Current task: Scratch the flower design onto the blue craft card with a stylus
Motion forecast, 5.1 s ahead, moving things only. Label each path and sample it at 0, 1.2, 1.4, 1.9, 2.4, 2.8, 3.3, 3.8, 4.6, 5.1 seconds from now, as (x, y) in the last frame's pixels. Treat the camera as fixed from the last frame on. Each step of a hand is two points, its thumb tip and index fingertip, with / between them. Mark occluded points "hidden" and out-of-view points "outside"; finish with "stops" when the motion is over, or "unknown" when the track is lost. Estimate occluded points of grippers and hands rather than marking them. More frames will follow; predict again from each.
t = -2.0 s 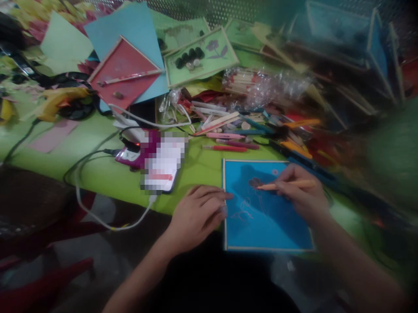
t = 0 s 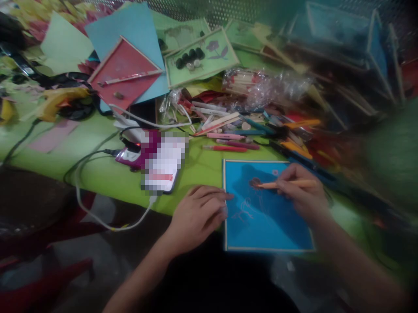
orange pencil-like stylus: (287, 184) (287, 184) (287, 183) (285, 185) (285, 186) (284, 186) (282, 187) (280, 187) (280, 191) (281, 191)
right hand: (274, 180)/(282, 185) (276, 179)/(283, 184) (275, 178)/(283, 184) (273, 181)/(280, 186) (273, 183)/(280, 188) (272, 184)/(280, 188) (269, 183)/(276, 187) (267, 185)/(273, 188) (266, 187)/(274, 194) (268, 187)/(277, 195)

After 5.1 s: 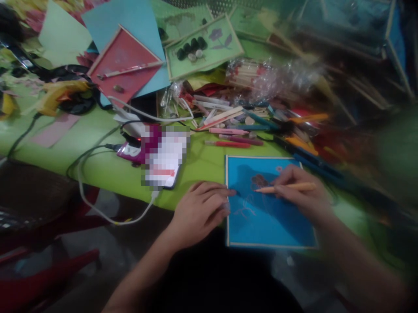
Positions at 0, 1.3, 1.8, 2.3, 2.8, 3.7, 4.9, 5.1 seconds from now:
right hand: (272, 183)/(281, 192) (276, 179)/(284, 185) (275, 181)/(283, 189) (271, 183)/(278, 190) (270, 180)/(278, 185) (276, 177)/(283, 183) (272, 182)/(278, 187) (272, 182)/(280, 189)

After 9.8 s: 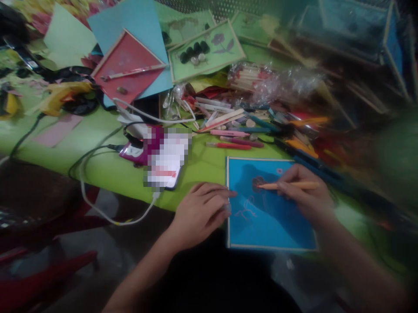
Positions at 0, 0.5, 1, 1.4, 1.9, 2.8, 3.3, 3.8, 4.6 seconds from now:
right hand: (275, 180)/(283, 186) (278, 180)/(285, 186) (283, 178)/(291, 183) (280, 181)/(288, 187) (278, 182)/(286, 188) (279, 184)/(290, 190) (282, 183)/(292, 188) (282, 180)/(291, 187) (282, 179)/(290, 188)

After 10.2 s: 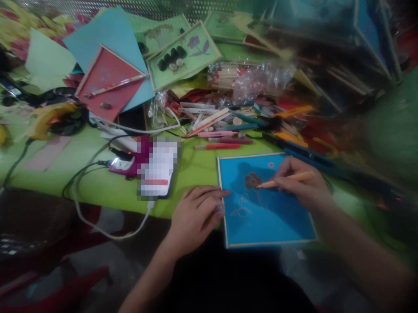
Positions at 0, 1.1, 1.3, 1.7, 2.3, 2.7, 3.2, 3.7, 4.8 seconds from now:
orange pencil-like stylus: (285, 181) (287, 179) (286, 179) (285, 178) (310, 158) (310, 159) (299, 160) (293, 155) (282, 175)
blue framed craft card with flower design: (265, 199) (265, 199) (265, 199) (265, 199) (259, 194) (259, 195) (258, 188) stops
left hand: (221, 207)/(222, 212) (221, 207)/(221, 211) (222, 207)/(222, 211) (221, 207)/(221, 211) (221, 196)/(221, 200) (222, 193)/(224, 196) (224, 192)/(224, 194) (210, 152)/(211, 152) (221, 170)/(224, 157)
right hand: (271, 175)/(281, 182) (273, 177)/(283, 181) (273, 176)/(282, 181) (271, 174)/(281, 179) (303, 153)/(299, 150) (298, 154)/(296, 153) (293, 154)/(286, 156) (286, 152)/(286, 154) (265, 174)/(275, 178)

